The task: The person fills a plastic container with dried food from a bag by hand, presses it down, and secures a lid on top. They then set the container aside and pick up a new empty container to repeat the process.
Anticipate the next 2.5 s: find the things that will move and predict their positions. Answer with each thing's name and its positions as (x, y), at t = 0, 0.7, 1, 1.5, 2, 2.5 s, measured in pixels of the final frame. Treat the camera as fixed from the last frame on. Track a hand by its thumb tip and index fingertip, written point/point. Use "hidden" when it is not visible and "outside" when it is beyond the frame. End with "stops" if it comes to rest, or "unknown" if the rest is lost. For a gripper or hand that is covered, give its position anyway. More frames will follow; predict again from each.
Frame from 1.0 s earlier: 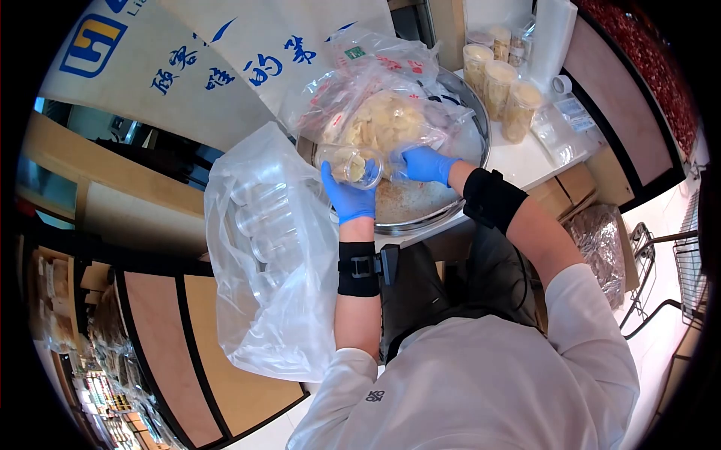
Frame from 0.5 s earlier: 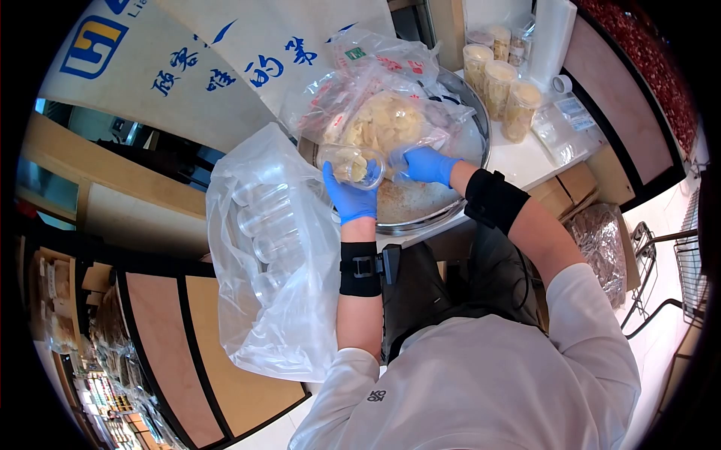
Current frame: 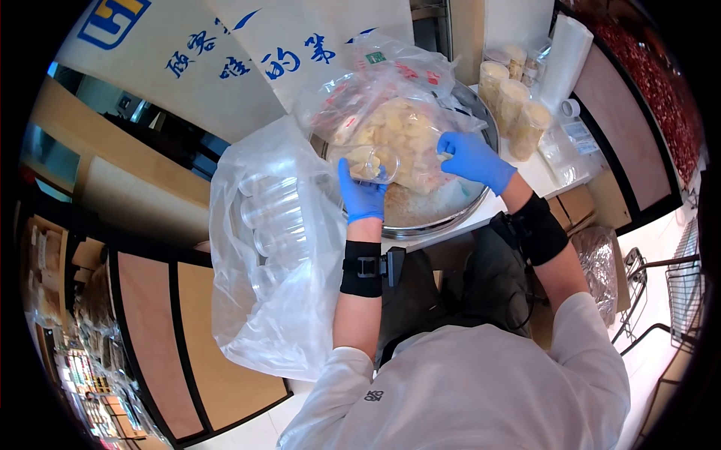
handful of dried yellow slices: (446, 154) (393, 159) (385, 163) (382, 164) (380, 162) hidden
left hand: (339, 159)/(359, 154) (347, 153)/(366, 148) (350, 153)/(368, 150) (353, 151)/(369, 149) (351, 153)/(369, 150) (361, 150)/(370, 148)
right hand: (446, 160)/(441, 148) (392, 164)/(393, 154) (382, 165)/(380, 159) (388, 170)/(374, 159) (399, 160)/(380, 148) (397, 172)/(376, 160)

